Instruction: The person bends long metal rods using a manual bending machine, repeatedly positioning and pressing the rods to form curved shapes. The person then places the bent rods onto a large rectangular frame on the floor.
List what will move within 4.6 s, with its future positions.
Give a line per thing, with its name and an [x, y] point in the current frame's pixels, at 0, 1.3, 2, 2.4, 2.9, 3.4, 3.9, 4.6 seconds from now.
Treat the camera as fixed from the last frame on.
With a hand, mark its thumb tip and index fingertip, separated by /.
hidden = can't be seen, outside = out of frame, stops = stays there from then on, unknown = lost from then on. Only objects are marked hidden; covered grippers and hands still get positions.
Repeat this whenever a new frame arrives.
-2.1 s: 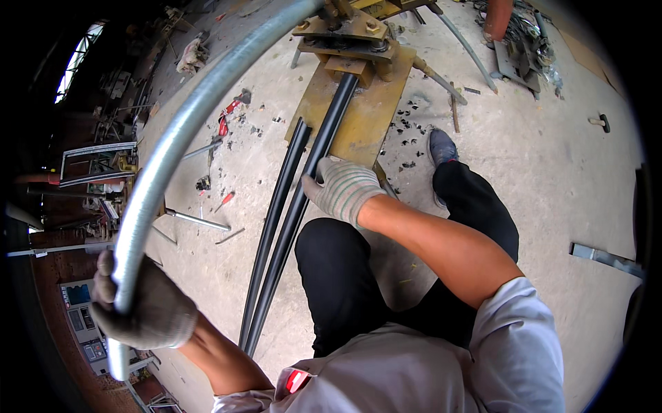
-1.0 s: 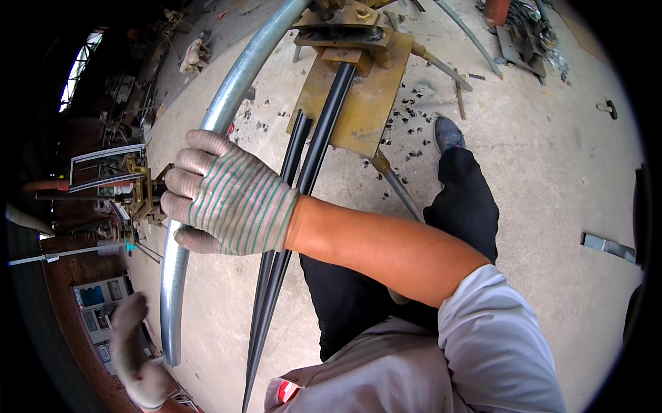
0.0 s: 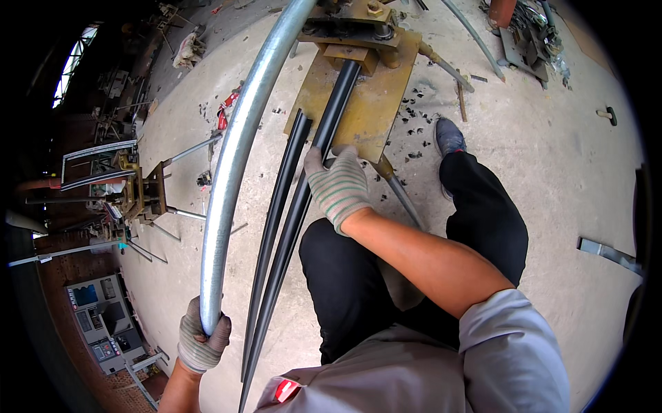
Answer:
long silver lever pipe: [240, 134] [238, 144] [243, 155] [248, 162] [257, 156] [260, 116] [245, 131] [228, 115]
long black metal rod: [298, 210] [297, 210] [299, 208] [300, 208] [309, 201] [270, 245] [309, 183] [304, 195]
left hand: [229, 318]/[217, 299] [226, 325]/[214, 307] [228, 328]/[215, 309] [231, 328]/[217, 309] [228, 322]/[216, 306] [206, 314]/[203, 302] [267, 286]/[263, 276] [279, 297]/[269, 289]
right hand: [312, 149]/[335, 153] [296, 156]/[297, 171] [300, 155]/[300, 169] [302, 154]/[305, 166] [313, 147]/[321, 159] [186, 205]/[206, 182] [195, 224]/[231, 210] [203, 240]/[206, 222]

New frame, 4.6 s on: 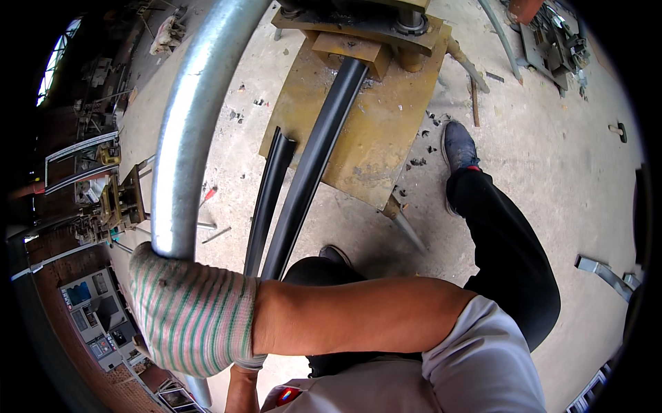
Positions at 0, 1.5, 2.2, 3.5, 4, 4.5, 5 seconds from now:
long silver lever pipe: [181, 145] [195, 149] [205, 147] [162, 128] [148, 124] [141, 120] [131, 109]
long black metal rod: [290, 222] [303, 214] [302, 213] [307, 203] [304, 202] [305, 200] [307, 191]
left hand: [267, 325]/[256, 313] [269, 320]/[262, 313] [270, 304]/[262, 298] [361, 65]/[360, 100] [359, 62]/[365, 101] stops
right hand: [174, 319]/[174, 294] [181, 313]/[181, 293] [183, 309]/[183, 289] [190, 319]/[178, 287] [184, 326]/[172, 294] [179, 331]/[167, 298] [174, 330]/[161, 298]

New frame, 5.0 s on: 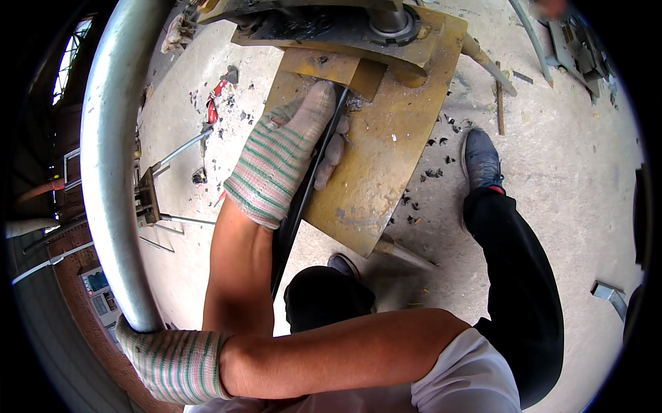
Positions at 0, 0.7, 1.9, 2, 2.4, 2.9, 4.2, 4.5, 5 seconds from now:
long silver lever pipe: [108, 160] [131, 145] hidden hidden hidden hidden hidden hidden hidden
long black metal rod: [289, 229] [283, 238] [310, 193] [342, 114] [286, 237] [282, 246] stops
left hand: [328, 82]/[345, 129] [328, 82]/[342, 128] [323, 86]/[335, 124] [306, 90]/[323, 124] [340, 78]/[347, 122] [334, 80]/[342, 123] stops

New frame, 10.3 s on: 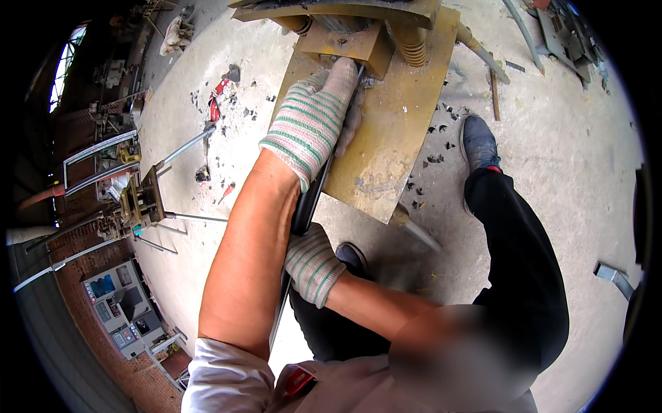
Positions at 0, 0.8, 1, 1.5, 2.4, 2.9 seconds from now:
long black metal rod: [301, 220] [301, 218] [302, 222] [301, 220] [306, 219] [313, 208]
right hand: [265, 230]/[267, 237] [264, 226]/[265, 232] [267, 228]/[267, 232] [265, 229]/[267, 235] [268, 232]/[270, 237] [274, 216]/[273, 227]

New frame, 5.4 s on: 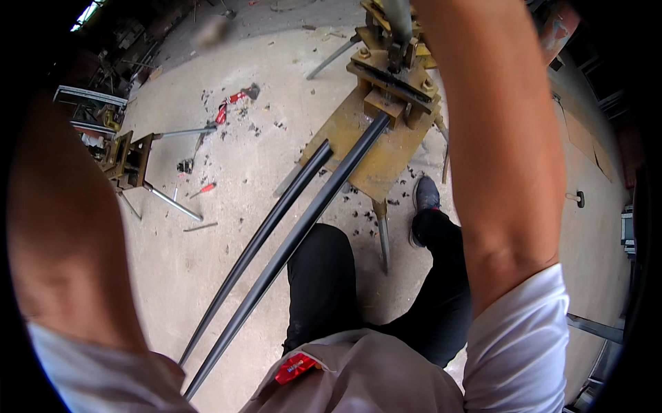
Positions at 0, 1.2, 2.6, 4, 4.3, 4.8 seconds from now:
long silver lever pipe: [398, 15] [276, 151] hidden hidden outside outside
long black metal rod: [301, 229] [301, 229] [301, 229] [285, 220] [285, 216] [282, 216]
left hand: [108, 24]/[149, 33] [190, 322]/[199, 304] unknown

